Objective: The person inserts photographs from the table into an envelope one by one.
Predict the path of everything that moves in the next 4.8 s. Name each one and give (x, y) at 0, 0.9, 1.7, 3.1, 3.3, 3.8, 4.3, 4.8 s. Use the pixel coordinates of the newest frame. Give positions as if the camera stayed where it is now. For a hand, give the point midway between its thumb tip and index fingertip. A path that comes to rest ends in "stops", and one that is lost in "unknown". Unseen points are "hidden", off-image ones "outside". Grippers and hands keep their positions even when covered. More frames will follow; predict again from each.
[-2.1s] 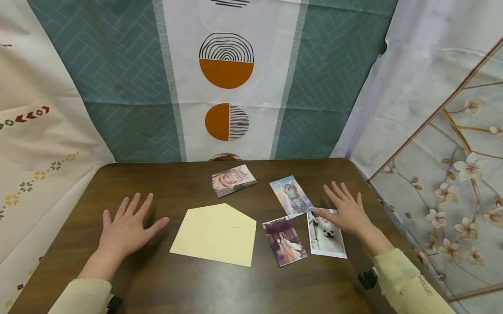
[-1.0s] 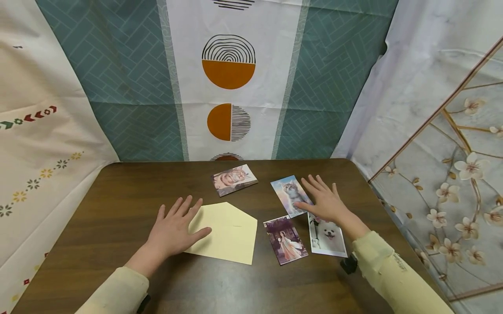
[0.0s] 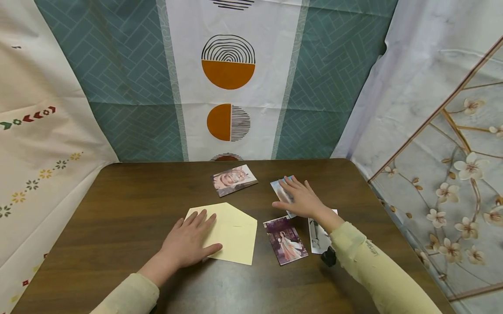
pale yellow envelope: (217, 233) hidden (213, 239) (209, 239) (208, 239) (204, 241) (198, 243) (197, 243)
orange cat photo: (235, 181) (235, 181) (235, 181) (235, 181) (234, 180) (234, 186) (238, 192) (247, 188)
right hand: (276, 193) (261, 190) unknown

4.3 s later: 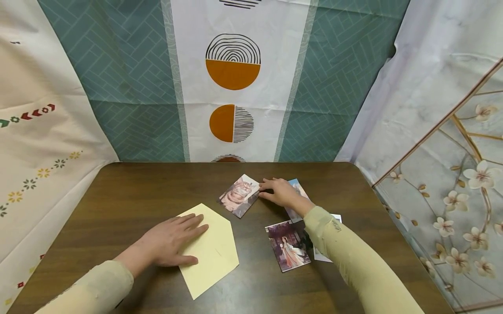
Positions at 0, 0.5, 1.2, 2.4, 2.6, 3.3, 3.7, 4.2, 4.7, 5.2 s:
pale yellow envelope: (198, 247) (198, 247) (195, 247) (191, 247) (191, 247) (189, 246) (189, 245) (187, 244) (185, 241) (186, 239)
orange cat photo: (240, 195) (249, 191) (244, 199) (244, 202) (244, 202) (244, 203) (244, 201) (243, 198) (247, 193) (251, 192)
left hand: (201, 243) (205, 233) (203, 236) (199, 236) (199, 237) (197, 234) (194, 233) (192, 233) (181, 232) (182, 233)
right hand: (257, 193) (261, 187) (254, 196) (256, 188) (256, 188) (255, 188) (255, 188) (256, 189) (261, 184) (266, 184)

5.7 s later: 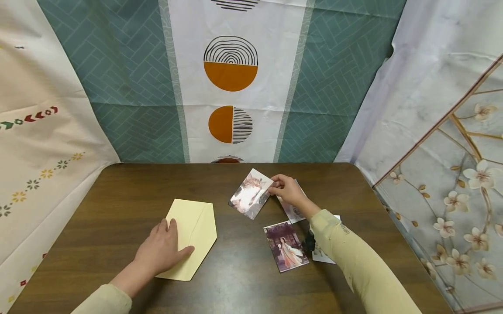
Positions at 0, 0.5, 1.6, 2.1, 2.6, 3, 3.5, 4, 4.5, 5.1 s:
pale yellow envelope: (185, 238) (184, 238) (181, 234) (182, 233) (183, 233) (183, 233) (184, 233) (185, 229) stops
left hand: (179, 235) (176, 235) (174, 238) (174, 232) (175, 229) (176, 231) (175, 231) (176, 226) (180, 220) (182, 228)

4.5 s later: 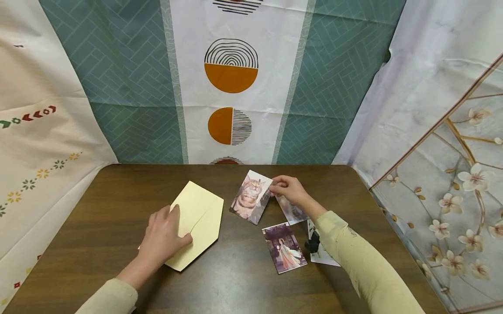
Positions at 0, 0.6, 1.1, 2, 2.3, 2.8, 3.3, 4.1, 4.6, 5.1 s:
pale yellow envelope: (188, 225) (187, 228) (187, 228) (197, 217) (198, 215) (199, 213) (202, 212) stops
orange cat photo: (251, 197) (249, 199) (249, 201) (238, 210) (237, 211) (233, 212) (229, 211) stops
left hand: (179, 221) (181, 229) (182, 228) (192, 215) (193, 211) (195, 209) (198, 208) (202, 206) stops
right hand: (268, 186) (266, 187) (265, 189) (254, 196) (252, 195) (250, 198) (244, 196) stops

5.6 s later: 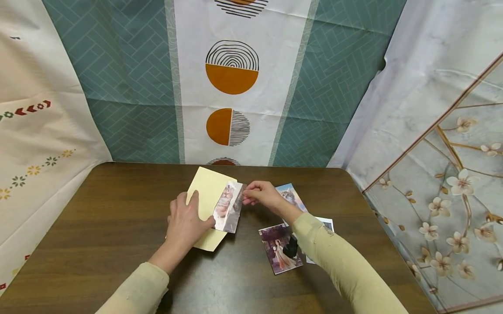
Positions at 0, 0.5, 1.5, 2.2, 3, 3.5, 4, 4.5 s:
right hand: (241, 193) (239, 189) (235, 196) (231, 197) stops

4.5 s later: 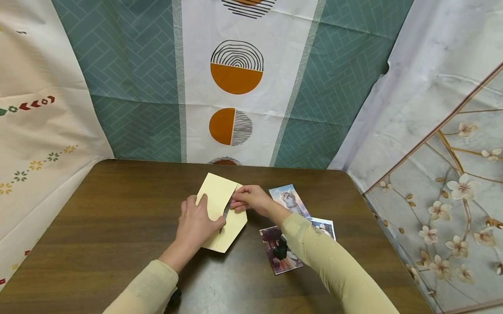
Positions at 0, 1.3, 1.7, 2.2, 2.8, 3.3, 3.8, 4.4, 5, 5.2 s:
right hand: (230, 197) (253, 186) (275, 183) (286, 184) (287, 186) (286, 186) (286, 187) (289, 186) (291, 176) (294, 172)

